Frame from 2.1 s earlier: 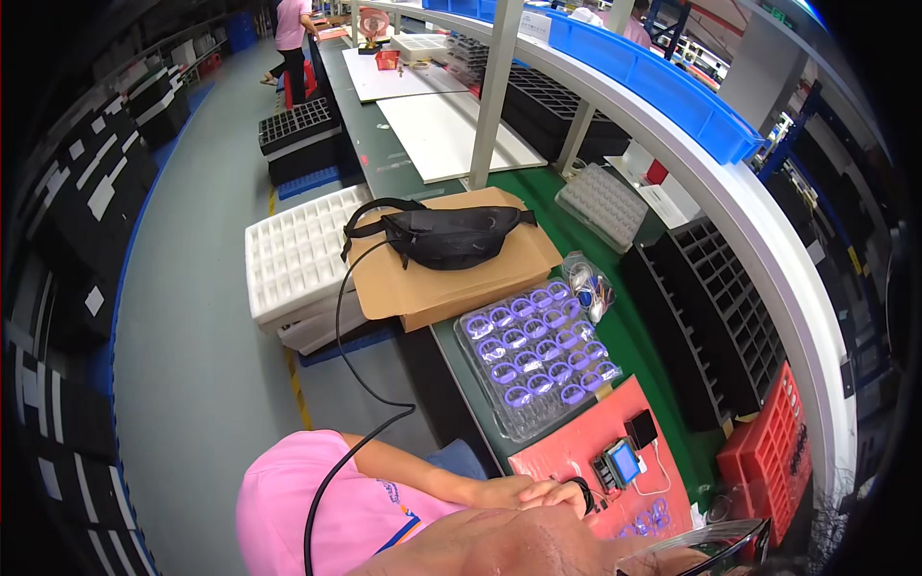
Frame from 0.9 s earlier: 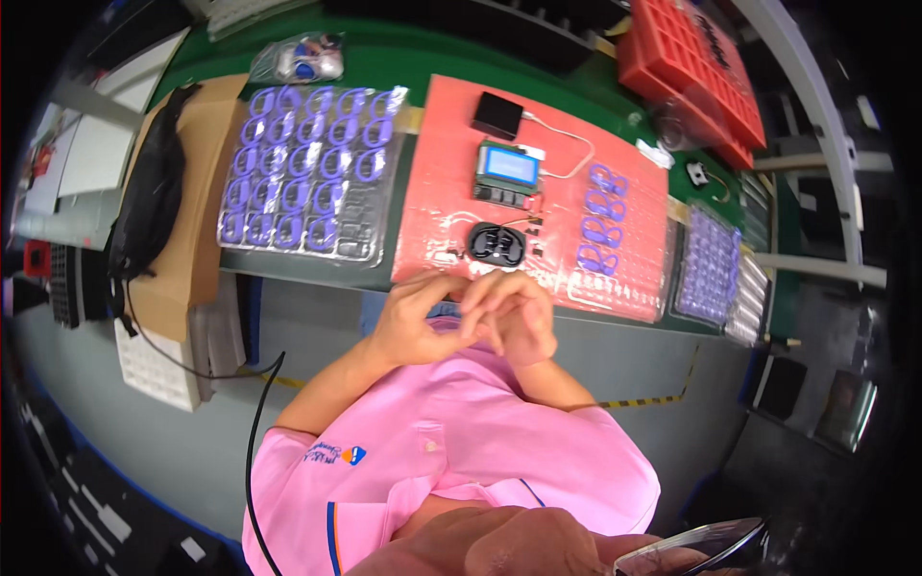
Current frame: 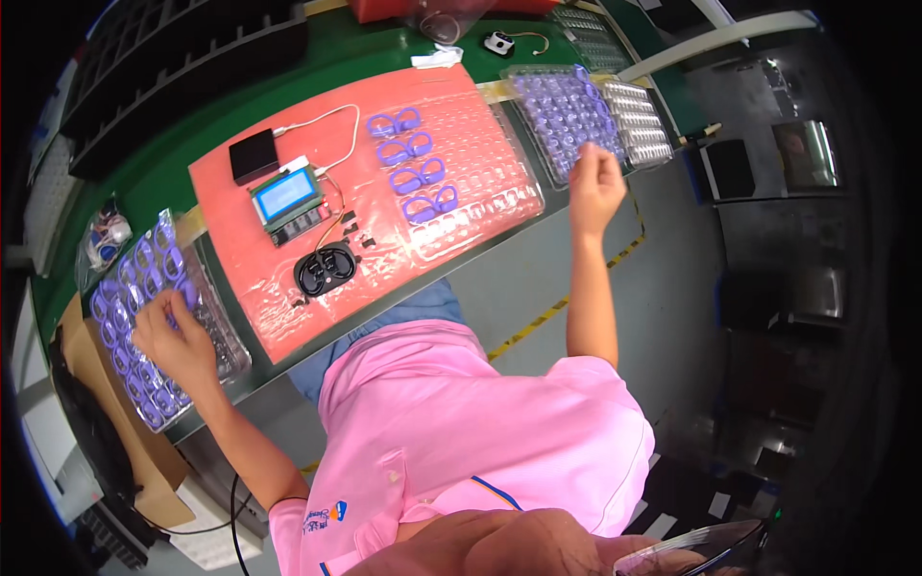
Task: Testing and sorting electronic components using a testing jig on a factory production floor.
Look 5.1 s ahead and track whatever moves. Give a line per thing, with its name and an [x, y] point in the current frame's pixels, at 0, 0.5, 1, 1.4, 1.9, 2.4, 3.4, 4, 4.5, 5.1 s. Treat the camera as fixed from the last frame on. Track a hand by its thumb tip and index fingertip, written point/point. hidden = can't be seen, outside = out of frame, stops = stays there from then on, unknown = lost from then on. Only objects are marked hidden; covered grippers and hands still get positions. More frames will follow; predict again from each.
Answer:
purple ear-hook earbud: [187, 295] [212, 298] [242, 304] [306, 283] [315, 274] [322, 279] [326, 281] [322, 282] [301, 279] [426, 241]
purple ear-hook earbud: hidden [612, 130] [616, 107] [387, 222] [335, 263] [335, 266] [338, 268] [339, 268] [365, 263] [452, 229]
left hand: [174, 295]/[169, 291] [197, 300]/[192, 294] [224, 311]/[220, 302] [289, 288]/[285, 282] [310, 287]/[300, 269] [332, 288]/[314, 267] [336, 292]/[316, 268] [335, 290]/[317, 266] [307, 291]/[295, 269] [419, 262]/[423, 236]
right hand: [588, 145]/[579, 151] [615, 125]/[616, 115] [619, 109]/[622, 108] [401, 211]/[394, 203] [352, 254]/[340, 240] [342, 275]/[331, 255] [343, 277]/[334, 260] [335, 277]/[331, 253] [365, 277]/[364, 250] [463, 249]/[456, 235]

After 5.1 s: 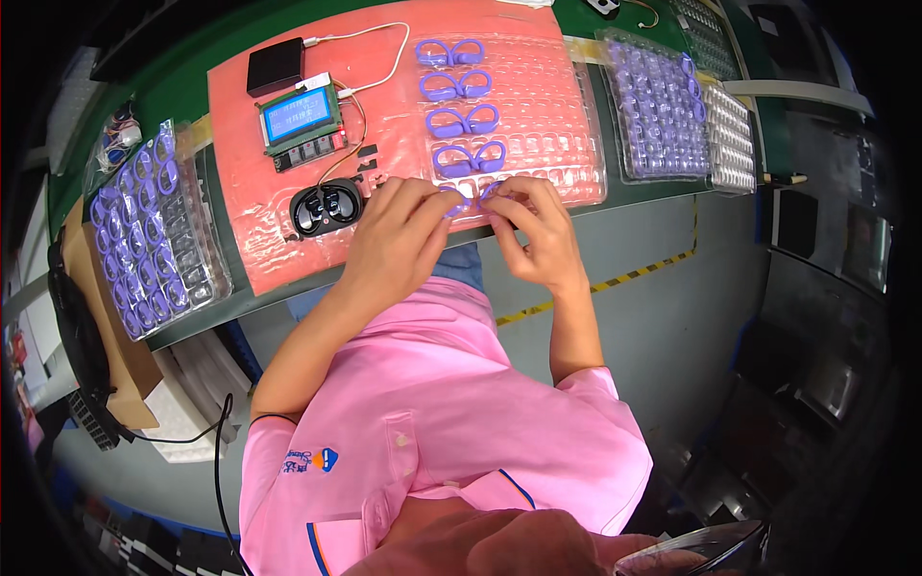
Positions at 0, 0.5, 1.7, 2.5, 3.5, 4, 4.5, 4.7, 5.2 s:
purple ear-hook earbud: [167, 176] [167, 176] [167, 176] [209, 190] [350, 198] [341, 203] [337, 199] [345, 205] [324, 212]
purple ear-hook earbud: hidden hidden hidden [348, 192] [369, 187] [367, 184] [365, 181] [374, 184] [344, 201]
left hand: [440, 221]/[452, 194] [463, 230]/[472, 206] [153, 210]/[140, 201] [190, 192]/[192, 180] [339, 215]/[325, 185] [355, 217]/[331, 187] [354, 215]/[328, 186] [357, 218]/[333, 189] [338, 226]/[321, 190]
right hand: [498, 218]/[494, 200] [495, 218]/[496, 198] [716, 111]/[721, 110] [361, 187]/[357, 169] [360, 198]/[352, 175] [363, 190]/[361, 172] [360, 189]/[359, 169] [366, 192]/[365, 172] [347, 204]/[339, 183]

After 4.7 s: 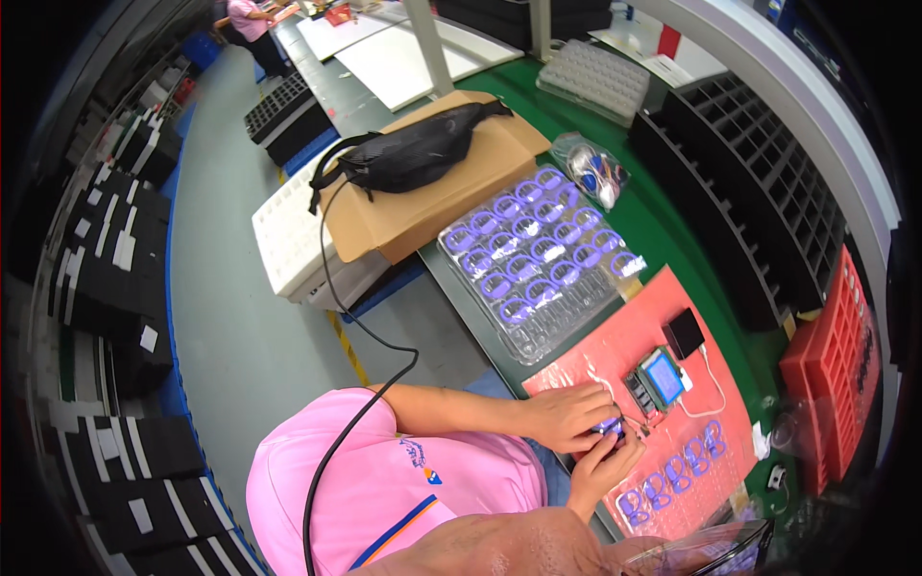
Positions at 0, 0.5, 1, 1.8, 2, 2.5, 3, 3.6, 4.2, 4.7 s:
purple ear-hook earbud: [606, 426] [596, 413] [590, 409] [717, 442] [724, 462] [722, 474] stops
purple ear-hook earbud: [617, 432] [605, 419] [601, 423] [729, 481] [727, 483] [726, 487] [727, 480] [736, 490] stops
left hand: [598, 437]/[615, 414] [586, 423]/[611, 404] [581, 415]/[601, 405] [709, 443]/[727, 438] [718, 461]/[731, 459] [716, 471]/[727, 468] [713, 474]/[723, 471] [630, 416]/[624, 416] [578, 346]/[577, 342] [585, 245]/[588, 237]
right hand: [613, 432]/[623, 423] [603, 424]/[616, 413] [598, 420]/[615, 418] [724, 487]/[735, 480] [719, 490]/[730, 480] [721, 491]/[732, 481] [722, 491]/[738, 478] [737, 500]/[746, 489] [735, 507]/[740, 502] [720, 492]/[728, 486]

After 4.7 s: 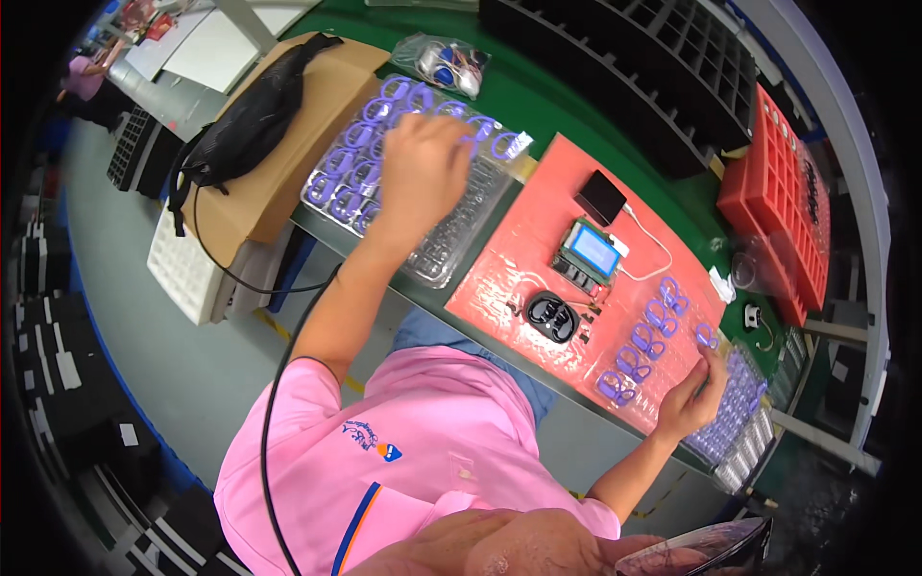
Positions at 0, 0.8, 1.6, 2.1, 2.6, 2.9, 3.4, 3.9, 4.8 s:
purple ear-hook earbud: [507, 145] [548, 150] [542, 308] [535, 309] [535, 313] [535, 313] [534, 312] [533, 311] [501, 298]
left hand: [466, 145]/[467, 136] [532, 158]/[541, 140] [533, 300]/[545, 290] [528, 301]/[540, 292] stops
right hand: [703, 361]/[709, 353] [637, 333]/[641, 327] [477, 363]/[493, 369] [473, 356]/[489, 360] [471, 356]/[482, 355] [471, 356]/[483, 354] [471, 355]/[481, 354] [465, 355]/[471, 344] [658, 406]/[654, 420]

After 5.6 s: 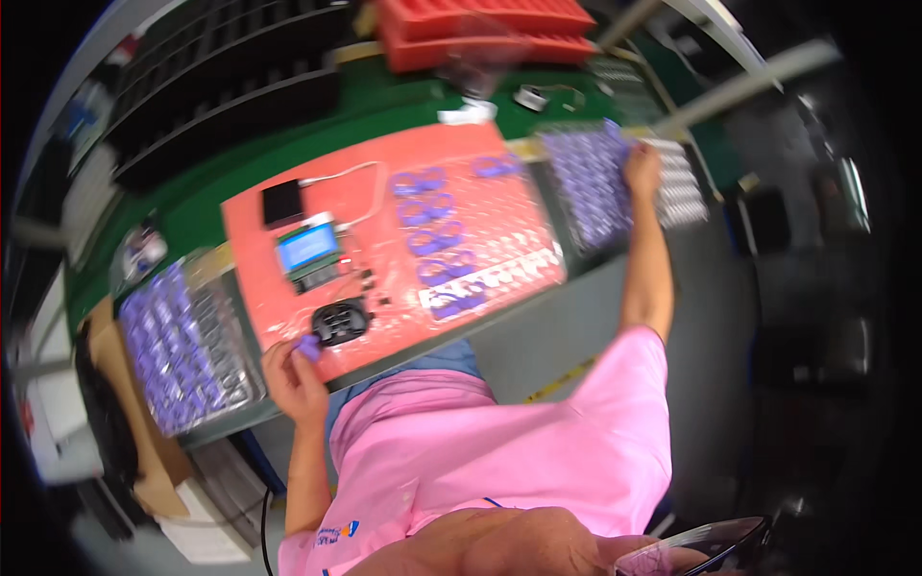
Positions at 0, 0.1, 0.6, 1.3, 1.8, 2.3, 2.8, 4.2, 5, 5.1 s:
purple ear-hook earbud: [308, 347] [315, 344] [323, 325] [341, 311] [338, 320] [343, 318] [342, 323] [351, 329] [324, 310] [342, 285]
purple ear-hook earbud: hidden [639, 144] [386, 301] [361, 306] [356, 315] [362, 315] [356, 314] [360, 322] [509, 206] [534, 189]
left hand: [296, 352]/[291, 340] [299, 351]/[294, 339] [304, 329]/[301, 318] [326, 313]/[327, 301] [325, 319]/[324, 307] [331, 326]/[327, 308] [353, 334]/[337, 310] [356, 341]/[342, 313] [324, 318]/[319, 299] [342, 296]/[340, 273]
right hand: [633, 143]/[637, 143] [640, 144]/[643, 145] [404, 287]/[405, 281] [370, 301]/[368, 290] [369, 310]/[367, 298] [371, 314]/[366, 298] [362, 324]/[354, 301] [360, 331]/[357, 307] [500, 221]/[506, 203] [529, 201]/[533, 186]

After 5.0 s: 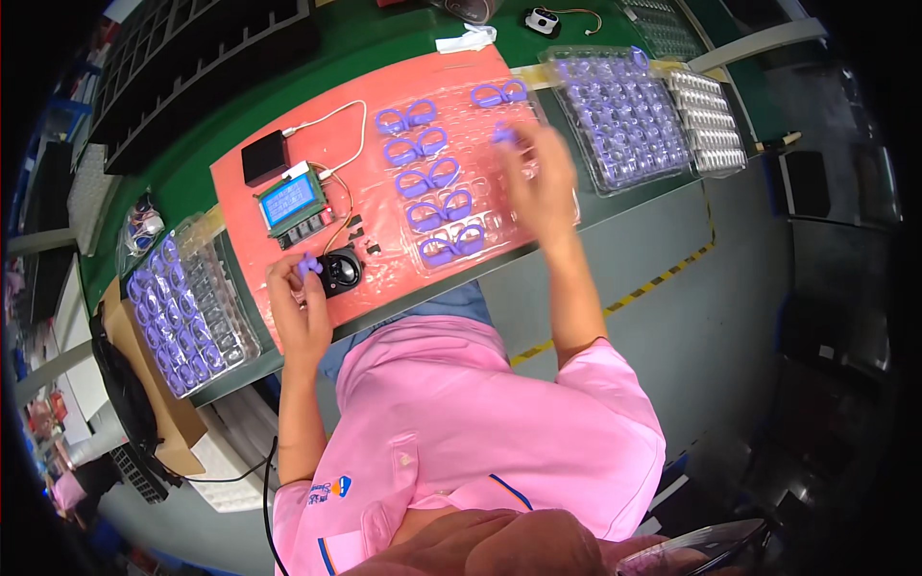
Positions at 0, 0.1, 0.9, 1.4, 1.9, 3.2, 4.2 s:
purple ear-hook earbud: [310, 265] [322, 239] [513, 128] hidden hidden hidden hidden
purple ear-hook earbud: [504, 135] [536, 115] [523, 123] hidden hidden hidden hidden
left hand: [311, 273]/[303, 254] [323, 251]/[318, 227] [497, 133]/[507, 112] [506, 158]/[501, 142] [399, 266]/[387, 263] [382, 338]/[347, 320] [390, 324]/[363, 306]
right hand: [495, 153]/[500, 132] [531, 129]/[535, 112] [531, 132]/[524, 110] [534, 128]/[531, 107] [457, 141]/[461, 126] [324, 324]/[324, 330] [325, 318]/[326, 324]

